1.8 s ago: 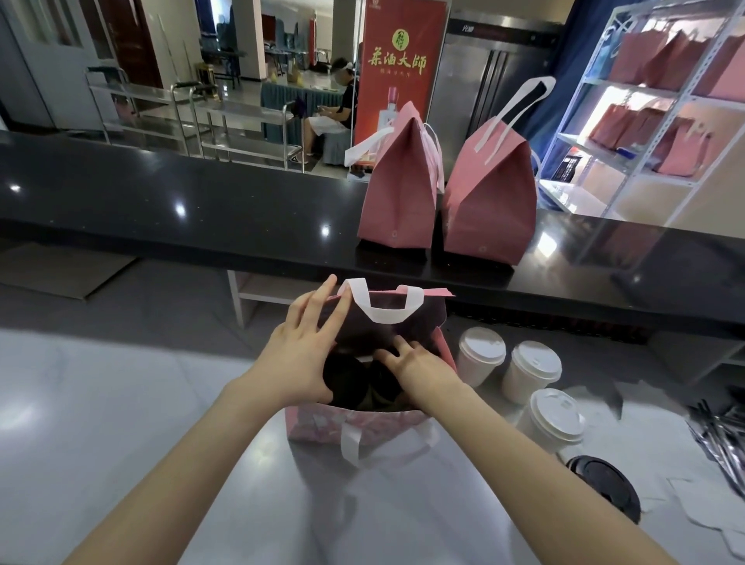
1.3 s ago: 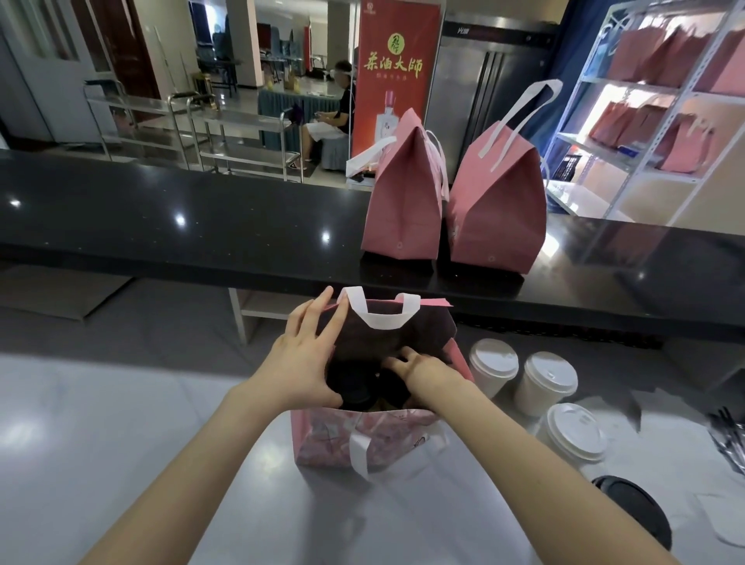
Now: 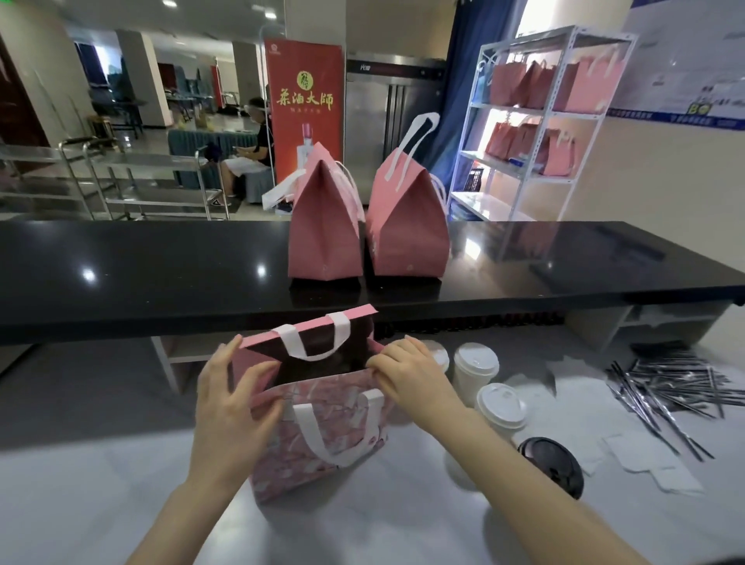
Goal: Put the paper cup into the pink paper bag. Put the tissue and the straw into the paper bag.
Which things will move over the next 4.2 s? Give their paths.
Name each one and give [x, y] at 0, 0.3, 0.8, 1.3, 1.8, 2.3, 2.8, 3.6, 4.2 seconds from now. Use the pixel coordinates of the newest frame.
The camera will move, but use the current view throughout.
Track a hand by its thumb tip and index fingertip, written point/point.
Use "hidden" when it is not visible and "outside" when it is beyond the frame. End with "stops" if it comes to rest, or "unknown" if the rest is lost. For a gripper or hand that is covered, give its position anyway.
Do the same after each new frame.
pink paper bag with white handles: [317, 414] [297, 401] [272, 407] [272, 407] [272, 407] [272, 407] [272, 407] [323, 410] [325, 413]
white tissue: [538, 402] [538, 402] [538, 402] [556, 428] [561, 412] [607, 394] [524, 367] [309, 365] [318, 367]
left hand: [283, 405]/[276, 368] [313, 409]/[327, 367] [599, 411]/[599, 395] [554, 422]/[543, 398] [558, 415]/[557, 401] [591, 400]/[584, 365] [510, 353]/[514, 346] [280, 397]/[274, 305] [275, 334]/[259, 285]
right hand: [376, 373]/[372, 367] [473, 384]/[466, 369] [650, 430]/[637, 414] [585, 421]/[571, 391] [580, 415]/[575, 408] [627, 387]/[626, 383] [542, 348]/[541, 333] [330, 344]/[311, 340] [343, 338]/[331, 334]

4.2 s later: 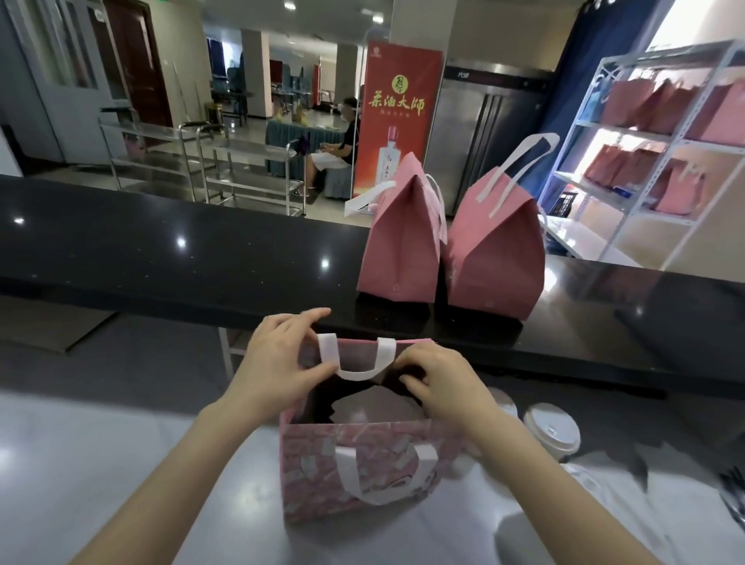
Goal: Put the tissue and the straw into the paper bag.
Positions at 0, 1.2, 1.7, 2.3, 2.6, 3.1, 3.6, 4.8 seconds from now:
pink paper bag with white handles: [367, 437] hidden hidden hidden [259, 406] [259, 406] [366, 441] [373, 430]
wrapped black straw: hidden outside outside outside outside [606, 442] [357, 342] hidden
left hand: [336, 359]/[329, 303] outside outside outside outside [564, 437]/[584, 420] [316, 400]/[323, 365] [325, 405]/[305, 319]
right hand: [406, 377]/[393, 369] outside outside outside outside [625, 456]/[619, 447] [391, 368]/[381, 353] [387, 382]/[387, 320]

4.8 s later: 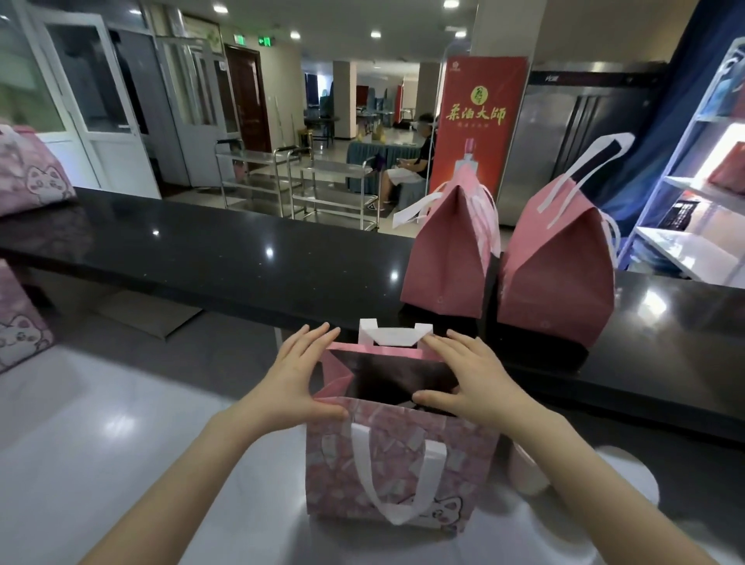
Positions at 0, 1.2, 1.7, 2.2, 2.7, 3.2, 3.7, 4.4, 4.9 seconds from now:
pink paper bag with white handles: [396, 443] [370, 442] [373, 449] [374, 452] [373, 454] [370, 453] [333, 453] [305, 459] [291, 489]
left hand: [351, 410]/[340, 325] [329, 384]/[336, 380] [335, 392]/[336, 383] [337, 386]/[349, 371] [374, 403]/[377, 382] [390, 394]/[383, 384] [346, 381]/[340, 383] [255, 455]/[259, 448] outside/[259, 481]
right hand: [413, 395]/[421, 333] [454, 419]/[450, 403] [457, 416]/[460, 408] [461, 407]/[451, 400] [406, 415]/[407, 391] [391, 395]/[388, 389] [362, 376]/[363, 362] [360, 419]/[366, 381] [323, 563]/[355, 484]

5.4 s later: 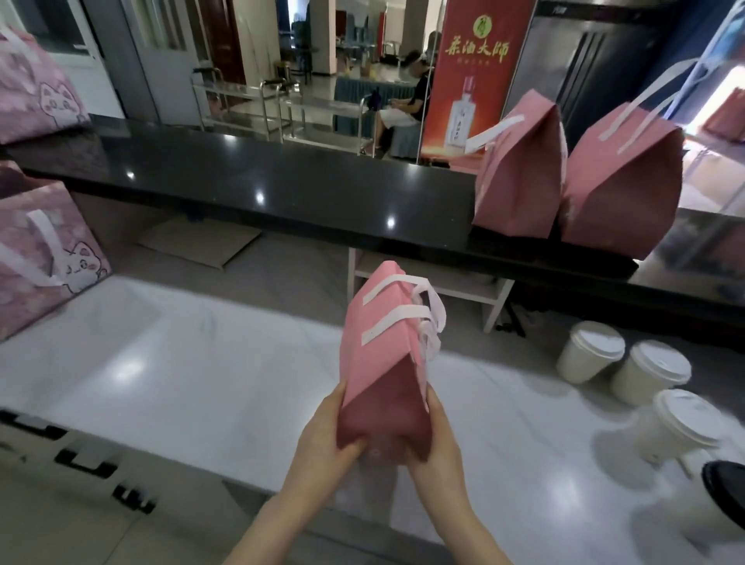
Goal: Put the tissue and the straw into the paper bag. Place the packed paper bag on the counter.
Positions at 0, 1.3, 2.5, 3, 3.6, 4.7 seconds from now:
pink paper bag with white handles: [388, 361] [429, 167] [427, 158] stops
pink paper bag with white handles: [42, 256] [42, 256] [42, 256] [19, 252] [41, 273] [309, 353]
left hand: [365, 442]/[352, 377] [400, 199]/[405, 146] [165, 234]/[166, 220] outside outside [224, 298]/[235, 251]
right hand: [395, 431]/[416, 380] [434, 199]/[467, 149] [229, 228]/[231, 208] outside outside [305, 338]/[303, 335]

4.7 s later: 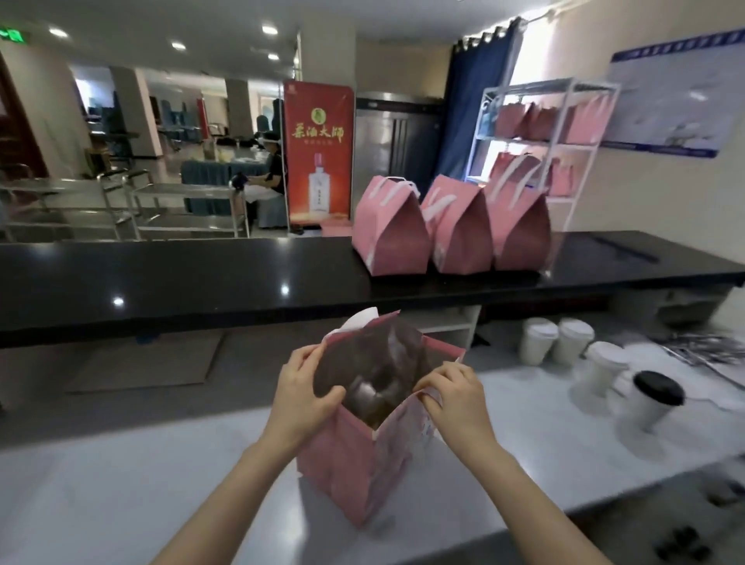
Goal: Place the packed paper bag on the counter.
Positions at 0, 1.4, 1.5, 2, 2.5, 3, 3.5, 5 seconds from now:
pink paper bag with white handles: [372, 419] [545, 337] [542, 338] [546, 337] [567, 338] [573, 346] [560, 341] [568, 344]
paper cup with white lid: [537, 340] [537, 340] [537, 340] [534, 344] [604, 298] [558, 347] [529, 353] [476, 389]
left hand: [338, 387]/[328, 343] [494, 314]/[475, 290] [490, 320]/[473, 295] [494, 335]/[482, 300] [514, 342]/[508, 296] [525, 349]/[516, 288] [513, 339]/[513, 327] [504, 358]/[504, 297]
right hand: [424, 392]/[418, 391] [567, 324]/[559, 308] [558, 328]/[549, 311] [546, 344]/[528, 318] [629, 312]/[619, 274] [590, 354]/[564, 316] [561, 362]/[534, 324] [509, 386]/[479, 365]

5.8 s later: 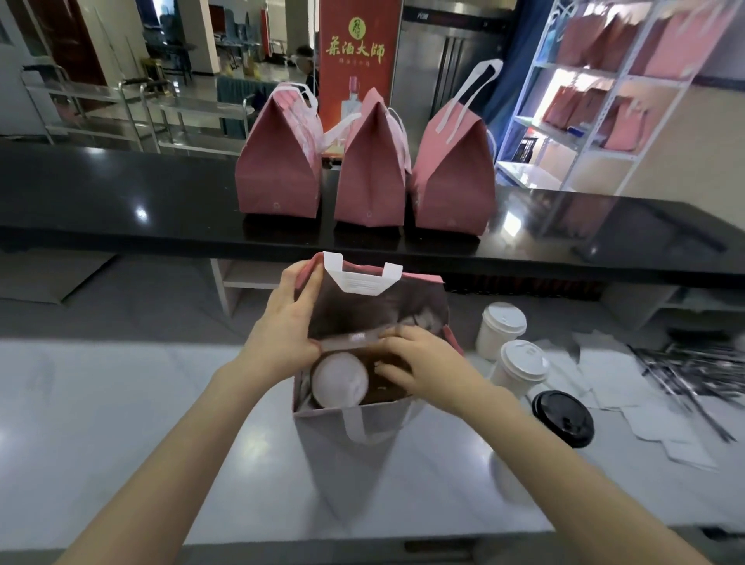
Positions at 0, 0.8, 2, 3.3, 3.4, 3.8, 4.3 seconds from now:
pink paper bag with white handles: [370, 350] [437, 377] [419, 355] [377, 344] [375, 347] [383, 347] [433, 338]
paper cup with black lid: [559, 424] [560, 430] [410, 365] [402, 339] [402, 339] hidden hidden
left hand: [313, 342]/[320, 257] [368, 385]/[362, 299] [356, 366]/[351, 275] [329, 314]/[319, 271] [327, 315]/[322, 279] [330, 316]/[318, 297] [482, 287]/[491, 271]
right hand: [377, 366]/[369, 343] [565, 448]/[549, 399] [418, 375]/[397, 338] [434, 362]/[431, 348] [447, 348]/[443, 342] [444, 324]/[441, 319] [550, 331]/[546, 329]

